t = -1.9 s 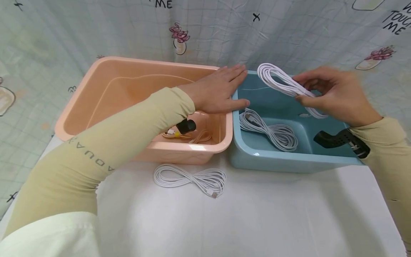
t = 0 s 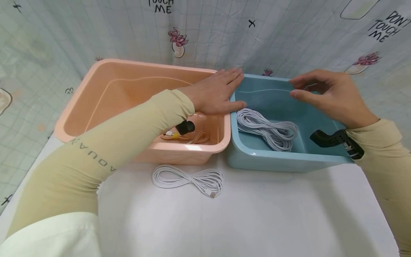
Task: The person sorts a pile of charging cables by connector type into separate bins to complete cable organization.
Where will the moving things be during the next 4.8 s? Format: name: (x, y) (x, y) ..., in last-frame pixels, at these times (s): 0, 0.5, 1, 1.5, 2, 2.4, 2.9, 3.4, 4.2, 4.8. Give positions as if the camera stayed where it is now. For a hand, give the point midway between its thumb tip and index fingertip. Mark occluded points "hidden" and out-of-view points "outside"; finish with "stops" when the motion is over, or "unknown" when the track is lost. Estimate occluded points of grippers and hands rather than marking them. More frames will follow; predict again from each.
right hand: (293, 88) (290, 93) (280, 113) (256, 149) (223, 186) (203, 197) (190, 192) (186, 188) (188, 184) (190, 184)

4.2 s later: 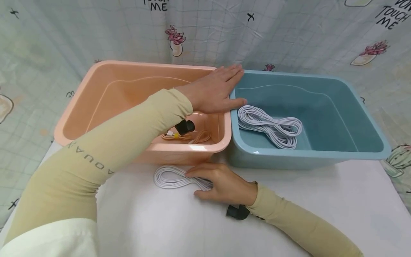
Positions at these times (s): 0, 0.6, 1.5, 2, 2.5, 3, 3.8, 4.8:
coiled white charging cable: (191, 181) (192, 181) (194, 184) (196, 188) (196, 189) (197, 194) (221, 205) (269, 171)
right hand: (190, 185) (192, 185) (191, 187) (194, 187) (194, 189) (196, 193) (222, 204) (277, 170)

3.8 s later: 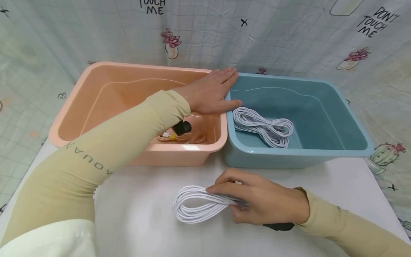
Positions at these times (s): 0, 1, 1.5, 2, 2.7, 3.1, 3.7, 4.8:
coiled white charging cable: (218, 202) (264, 168) hidden hidden (302, 88) (298, 86) (293, 91) (278, 111)
right hand: (219, 202) (271, 167) unknown

